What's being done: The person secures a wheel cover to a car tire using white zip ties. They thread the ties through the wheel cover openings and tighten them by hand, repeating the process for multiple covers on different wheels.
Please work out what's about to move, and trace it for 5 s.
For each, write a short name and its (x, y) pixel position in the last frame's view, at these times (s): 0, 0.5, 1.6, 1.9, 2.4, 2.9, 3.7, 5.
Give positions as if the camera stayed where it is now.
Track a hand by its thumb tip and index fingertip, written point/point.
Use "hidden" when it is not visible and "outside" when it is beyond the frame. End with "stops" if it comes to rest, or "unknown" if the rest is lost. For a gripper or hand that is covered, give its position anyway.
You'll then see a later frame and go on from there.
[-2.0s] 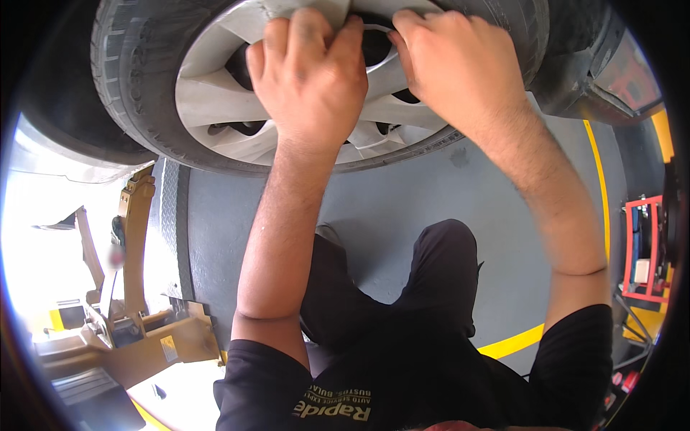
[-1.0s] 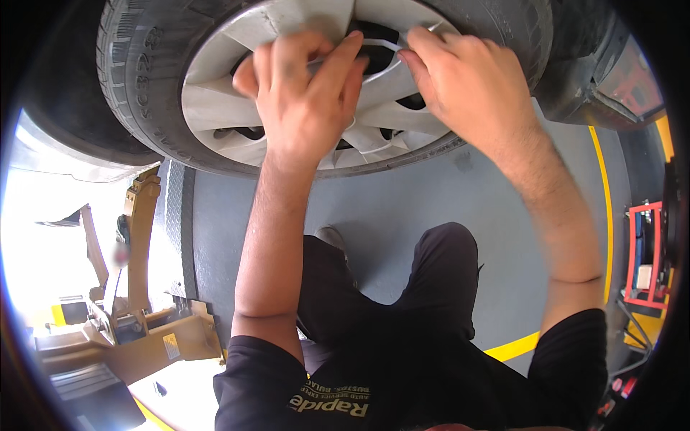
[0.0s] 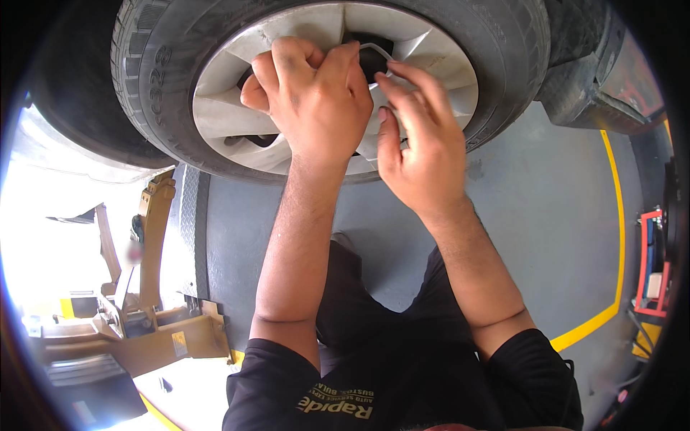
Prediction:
white zip tie: (372, 46) (326, 66) (319, 76) (318, 71) (310, 74) (310, 75) (308, 76) (315, 72)
left hand: (348, 61)/(355, 51) (292, 76)/(264, 63) (300, 88)/(271, 81) (300, 82)/(275, 77) (281, 89)/(271, 76) (280, 90)/(272, 78) (289, 89)/(280, 77) (287, 82)/(280, 77)
right hand: (393, 111)/(381, 76) (350, 122)/(363, 50) (335, 139)/(380, 67) (332, 145)/(385, 61) (344, 151)/(383, 60) (357, 144)/(388, 53) (375, 125)/(379, 42) (398, 175)/(408, 142)

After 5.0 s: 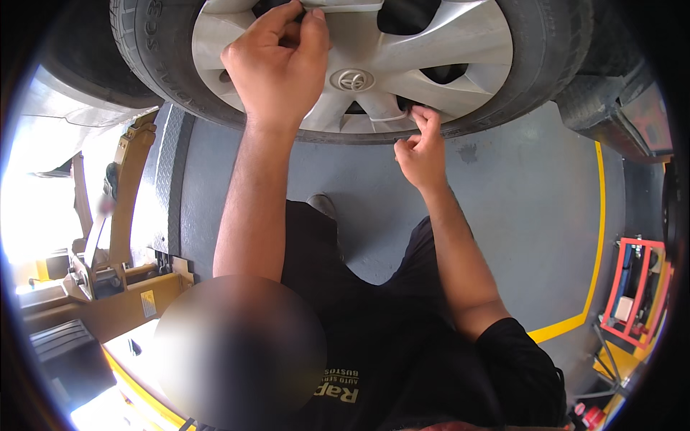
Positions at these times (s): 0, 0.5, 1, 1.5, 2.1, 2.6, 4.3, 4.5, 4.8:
white zip tie: (351, 8) (370, 10) (371, 10) (371, 10) (371, 10) hidden hidden hidden hidden
left hand: (312, 15)/(302, 11) (330, 19)/(317, 4) (334, 28)/outside (246, 11)/(209, 1) (233, 5)/(129, 15) unknown
right hand: (401, 142)/(416, 110) (405, 149)/(403, 118) (407, 143)/(403, 115) (425, 136)/(423, 112) (386, 166)/(370, 153) (441, 420)/(326, 313) unknown

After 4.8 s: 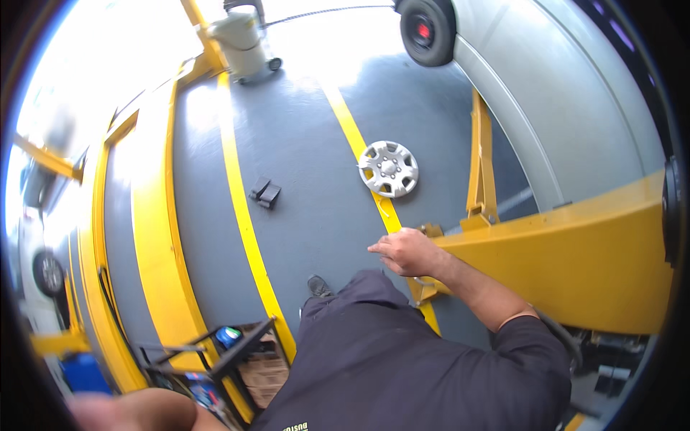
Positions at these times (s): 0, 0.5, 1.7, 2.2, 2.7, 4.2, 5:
silver wheel cover with six chrome nuts: (388, 169) (388, 169) (391, 171) (398, 150) (390, 119) (380, 36) (391, 46)
white zip tie: hidden hidden (379, 202) (393, 168) (404, 152) (379, 54) hidden
white zip tie: hidden hidden (419, 191) (419, 191) (395, 165) (400, 47) (410, 54)
right hand: (384, 261)/(374, 250) (398, 210)/(401, 211) (374, 205)/(378, 207) (377, 209)/(375, 214) (369, 183)/(366, 187) (379, 54)/(382, 55) (392, 45)/(398, 52)

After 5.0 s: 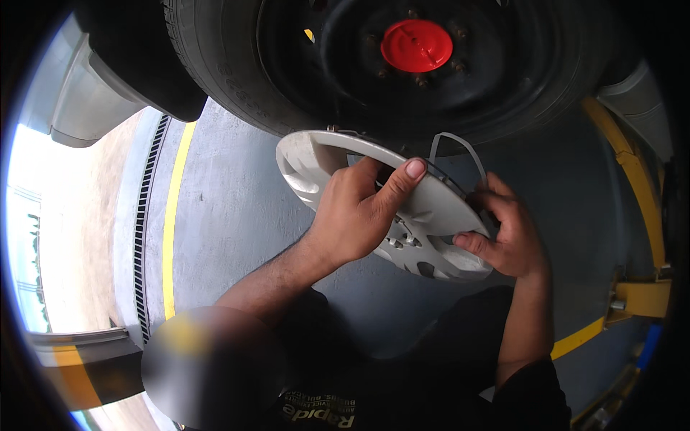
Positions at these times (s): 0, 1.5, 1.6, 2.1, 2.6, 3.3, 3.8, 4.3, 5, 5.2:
silver wheel cover with six chrome nuts: (388, 210) (451, 83) (455, 84) (483, 186) (521, 217) (485, 113) (459, 102) (460, 112) (458, 105) (458, 102)
white zip tie: hidden hidden hidden (592, 129) (632, 172) hidden hidden hidden hidden hidden
white zip tie: (461, 141) hidden hidden (596, 48) hidden hidden hidden hidden hidden hidden
left hand: (414, 156)/(396, 188) (266, 79)/(263, 59) (262, 81)/(260, 59) (330, 188)/(325, 156) (486, 173)/(473, 161) (292, 153)/(303, 147) (337, 146)/(334, 148) (339, 137)/(331, 142) (341, 131)/(330, 136) (343, 131)/(331, 138)
right hand: (462, 247)/(463, 209) (604, 142)/(588, 121) (605, 144)/(590, 127) (597, 156)/(601, 160) (662, 191)/(655, 179) (625, 162)/(612, 143) (627, 118)/(620, 109) (620, 108)/(615, 101) (615, 91)/(614, 87) (613, 90)/(612, 85)

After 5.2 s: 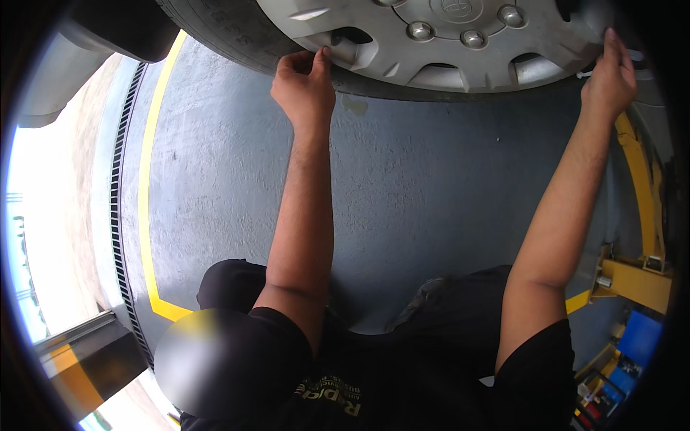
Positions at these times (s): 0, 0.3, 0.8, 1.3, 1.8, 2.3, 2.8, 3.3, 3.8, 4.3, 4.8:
silver wheel cover with six chrome nuts: (451, 17) (447, 14) (435, 5) outside outside outside outside outside outside outside outside
white zip tie: hidden hidden hidden hidden (632, 78) (440, 244) (446, 223) stops
white zip tie: hidden hidden hidden (629, 61) hidden (451, 212) (437, 197) stops
left hand: (323, 51)/(310, 60) (323, 49)/(313, 62) (322, 48)/(300, 57) (415, 15)/outside (416, 11)/outside (404, 6)/outside (403, 9)/outside (422, 27)/outside unknown
right hand: (610, 31)/(609, 30) (609, 29)/(611, 31) (595, 14)/(600, 17) (585, 16)/(589, 18) (631, 127)/(633, 115) (443, 237)/(441, 233) unknown

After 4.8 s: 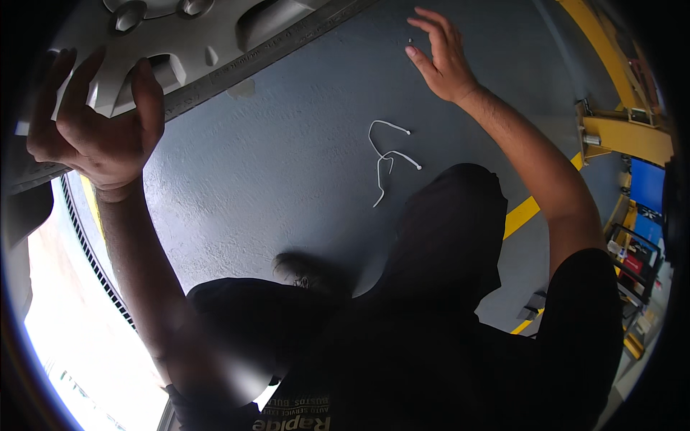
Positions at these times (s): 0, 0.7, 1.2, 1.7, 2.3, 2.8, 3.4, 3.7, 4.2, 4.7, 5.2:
white zip tie: (392, 155) (400, 150) (416, 71) (291, 164) (297, 50) (384, 143) (398, 125) (393, 127) (384, 132) (386, 122) (393, 122)
left hand: (143, 49)/(99, 42) (291, 58)/(272, 11) (393, 93)/(366, 58) (330, 60)/(326, 73) (259, 71)/(253, 75) (316, 91)/(306, 98) (291, 100)/(283, 106) (309, 107)/(301, 104) (313, 100)/(304, 97) (289, 92)/(287, 88) (276, 88)/(270, 83)
right hand: (412, 46)/(419, 22) (422, 172)/(427, 170) (436, 76)/(441, 74) (350, 39)/(359, 19) (372, 29)/(370, 28) (338, 80)/(336, 85) (339, 89)/(345, 93) (331, 92)/(338, 94) (324, 96)/(323, 94) (313, 88)/(316, 86) (323, 85)/(329, 84)

